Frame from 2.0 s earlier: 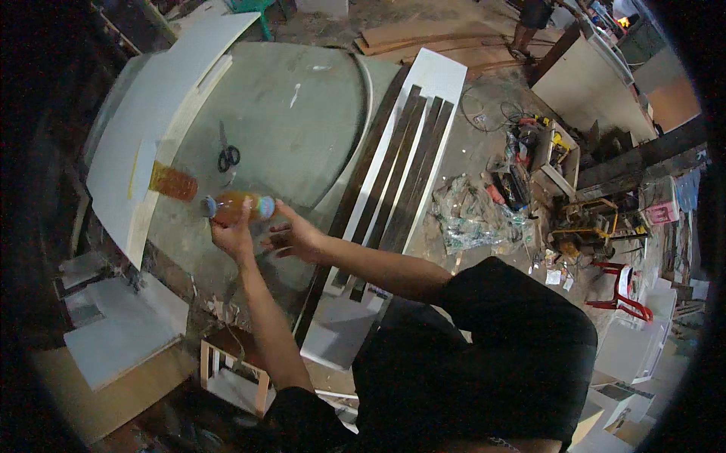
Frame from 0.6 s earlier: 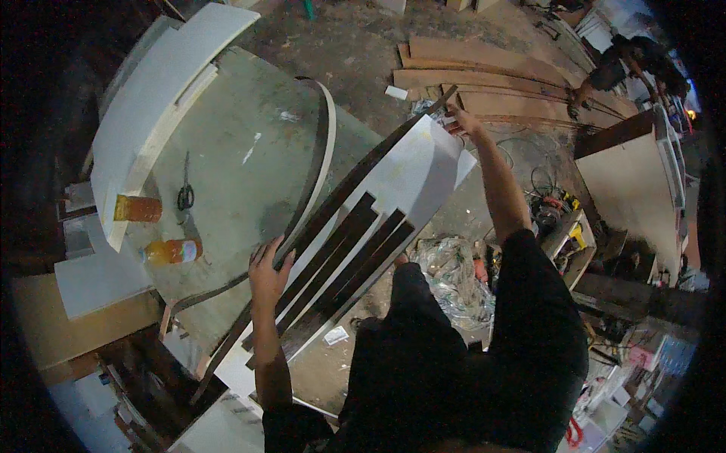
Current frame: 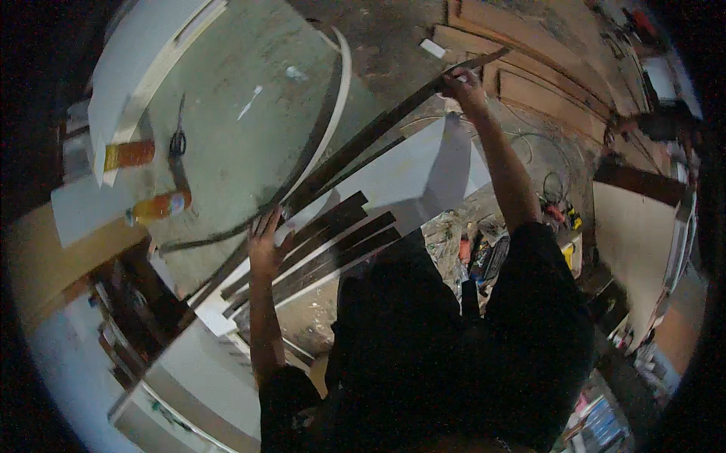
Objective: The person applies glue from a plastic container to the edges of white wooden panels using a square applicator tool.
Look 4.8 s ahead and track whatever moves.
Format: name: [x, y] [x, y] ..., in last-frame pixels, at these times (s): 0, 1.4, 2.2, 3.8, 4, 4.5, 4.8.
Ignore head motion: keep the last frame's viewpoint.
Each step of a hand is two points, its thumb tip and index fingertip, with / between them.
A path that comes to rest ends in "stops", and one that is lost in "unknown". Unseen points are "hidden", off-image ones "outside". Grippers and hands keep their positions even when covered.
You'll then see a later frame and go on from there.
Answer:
long dark edging strip: [329, 170] [279, 196] [252, 170] [189, 291] [179, 285] [209, 287] [212, 286]
dark edging strip with pale backing: [314, 153] [314, 153] [314, 153] [157, 255] [170, 230] [200, 228] [178, 245]
left hand: [292, 234]/[280, 206] [302, 203]/[298, 191] [247, 360]/[243, 358] [152, 275]/[153, 263] [165, 246]/[157, 226] [175, 245]/[180, 232] [162, 253]/[167, 251]
right hand: [448, 79]/[451, 74] [500, 94]/[492, 89] [323, 135]/[321, 124] [159, 326]/[149, 316] [149, 326]/[143, 317] [187, 326]/[191, 324] [174, 311]/[176, 311]

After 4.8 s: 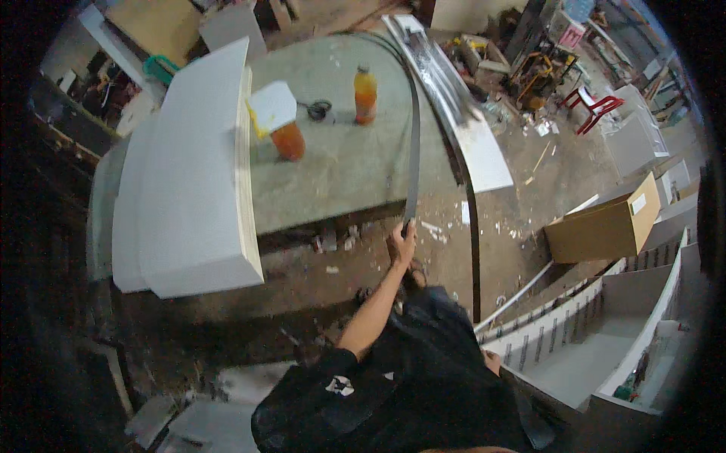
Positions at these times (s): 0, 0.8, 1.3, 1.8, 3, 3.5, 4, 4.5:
dark edging strip with pale backing: [415, 130] [426, 132] [410, 129] [411, 129] [409, 122] [382, 127] [382, 108] [382, 108]
plastic glue container: [287, 138] [287, 138] [287, 138] [287, 138] [285, 162] hidden hidden hidden
white square glue applicator: [272, 109] [272, 109] [272, 109] [272, 109] [280, 119] [287, 143] [291, 164] [257, 165]
left hand: [412, 223]/[411, 231] [431, 205]/[418, 196] [376, 260]/[361, 239] [309, 239]/[310, 229] [306, 149]/[296, 142] [303, 190]/[298, 175] [322, 216]/[317, 194] [300, 233]/[296, 204]
right hand: [481, 347]/[480, 352] [424, 236]/[423, 230] [441, 242]/[444, 243] [469, 251]/[459, 244] [427, 285]/[452, 276] [436, 277]/[461, 266] [426, 254]/[450, 243] [324, 172]/[291, 161]

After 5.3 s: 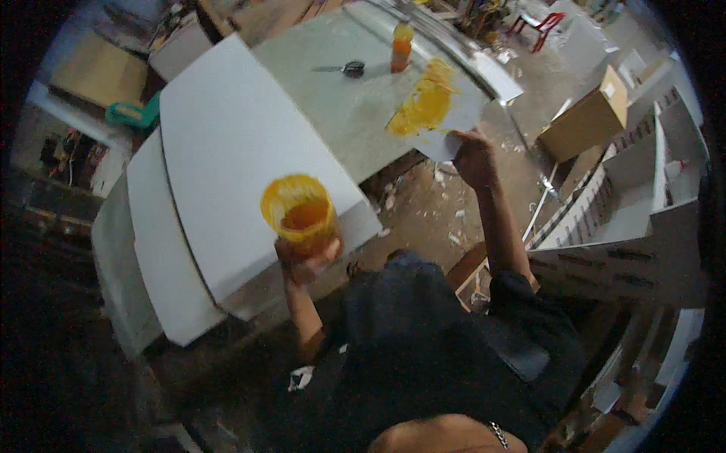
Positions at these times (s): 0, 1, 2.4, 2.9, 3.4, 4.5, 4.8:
plastic glue container: [302, 217] [273, 280] [261, 274] [257, 303] [166, 268] [194, 270] [159, 235]
white square glue applicator: [437, 111] [322, 312] [304, 328] [287, 300] [281, 298] [304, 310] [330, 283]
left hand: [341, 242]/[319, 214] [257, 289]/[247, 264] [250, 286]/[230, 265] [254, 320]/[232, 295] [209, 300]/[167, 267] [224, 302]/[194, 265] [203, 260]/[159, 205]
right hand: [467, 125]/[455, 113] [344, 297]/[345, 279] [324, 303]/[324, 283] [319, 275]/[321, 255] [306, 275]/[306, 261] [335, 294]/[339, 278] [346, 272]/[355, 260]

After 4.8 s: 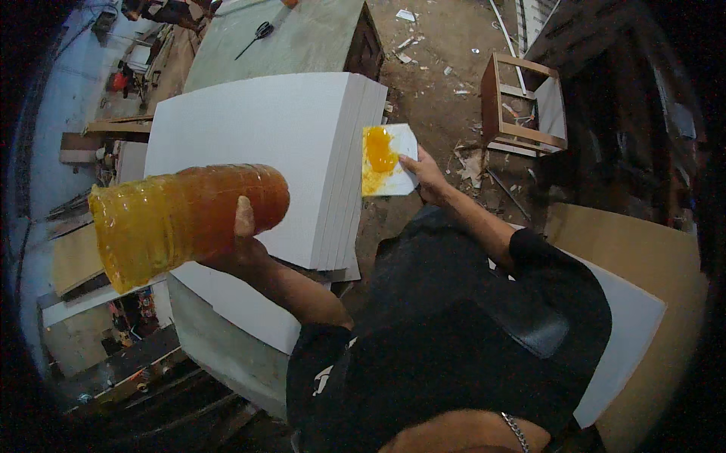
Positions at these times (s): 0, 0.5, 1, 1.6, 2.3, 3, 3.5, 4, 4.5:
plastic glue container: [187, 221] [234, 204] [233, 231] [239, 232] [245, 229] [245, 231] [248, 234] stops
white square glue applicator: [389, 160] [402, 114] [395, 110] [370, 113] [394, 104] [384, 85] [361, 124] [381, 91] [370, 93]
left hand: [241, 197]/[171, 197] [275, 187]/[222, 191] [268, 216]/[223, 220] [273, 219]/[233, 221] [282, 217]/[241, 218] [282, 221]/[239, 221] [284, 221]/[246, 222] stops
right hand: [398, 155]/[397, 144] [409, 114]/[411, 103] [396, 108]/[397, 98] [367, 112]/[369, 93] [396, 100]/[398, 86] [393, 91]/[393, 79] [389, 145]/[370, 125] [387, 90]/[386, 86] [375, 96]/[375, 86]

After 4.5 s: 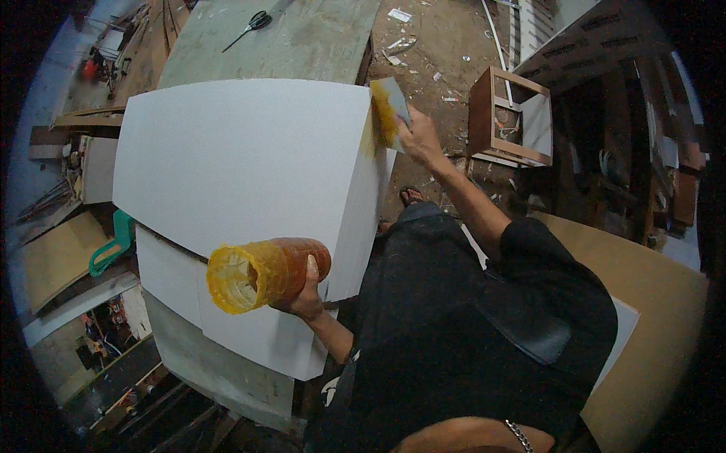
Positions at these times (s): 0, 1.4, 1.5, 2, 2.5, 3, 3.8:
plastic glue container: [267, 273] [269, 265] [271, 265] [269, 262] [273, 260] [275, 256] [284, 257]
white square glue applicator: [389, 112] [417, 131] [414, 130] [394, 142] [401, 115] [414, 127] [407, 140]
left hand: [308, 258]/[262, 258] [313, 255]/[264, 251] [317, 254]/[262, 248] [315, 251]/[269, 243] [321, 249]/[264, 244] [320, 245]/[267, 240] [328, 247]/[279, 244]
right hand: [395, 117]/[394, 105] [424, 138]/[424, 130] [421, 135]/[422, 129] [405, 164]/[400, 145] [417, 143]/[409, 120] [428, 146]/[425, 131] [429, 166]/[418, 141]

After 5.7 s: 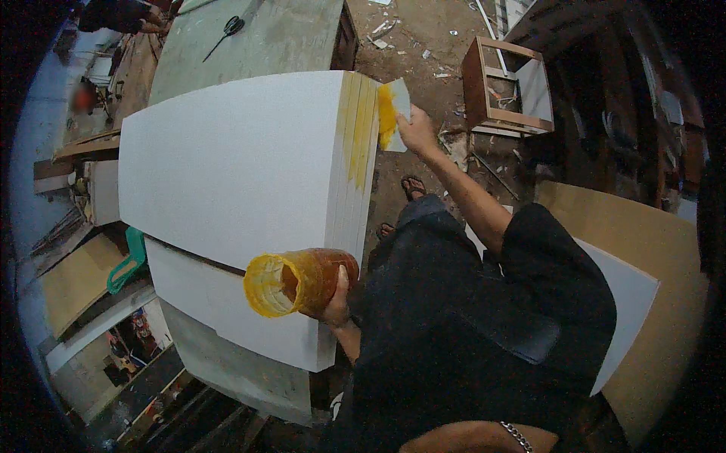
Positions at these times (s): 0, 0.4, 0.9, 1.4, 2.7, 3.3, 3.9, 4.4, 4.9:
plastic glue container: [299, 282] [301, 283] [300, 285] [297, 291] [295, 289] [297, 290] [300, 281] [306, 265] [308, 261]
white square glue applicator: [394, 114] [377, 113] [364, 105] [409, 67] [394, 140] [372, 186] [401, 96] [382, 92] [403, 80]
left hand: [340, 269]/[299, 265] [340, 268]/[301, 267] [336, 273]/[293, 273] [333, 277]/[289, 280] [331, 274]/[290, 277] [334, 279]/[297, 276] [338, 264]/[297, 265] [348, 247]/[306, 250] [346, 244]/[303, 251]
right hand: [397, 114]/[396, 107] [376, 113]/[378, 108] [367, 105]/[368, 102] [410, 68]/[412, 67] [398, 140]/[396, 135] [382, 189]/[379, 178] [405, 96]/[403, 93] [389, 92]/[388, 86] [407, 80]/[404, 78]

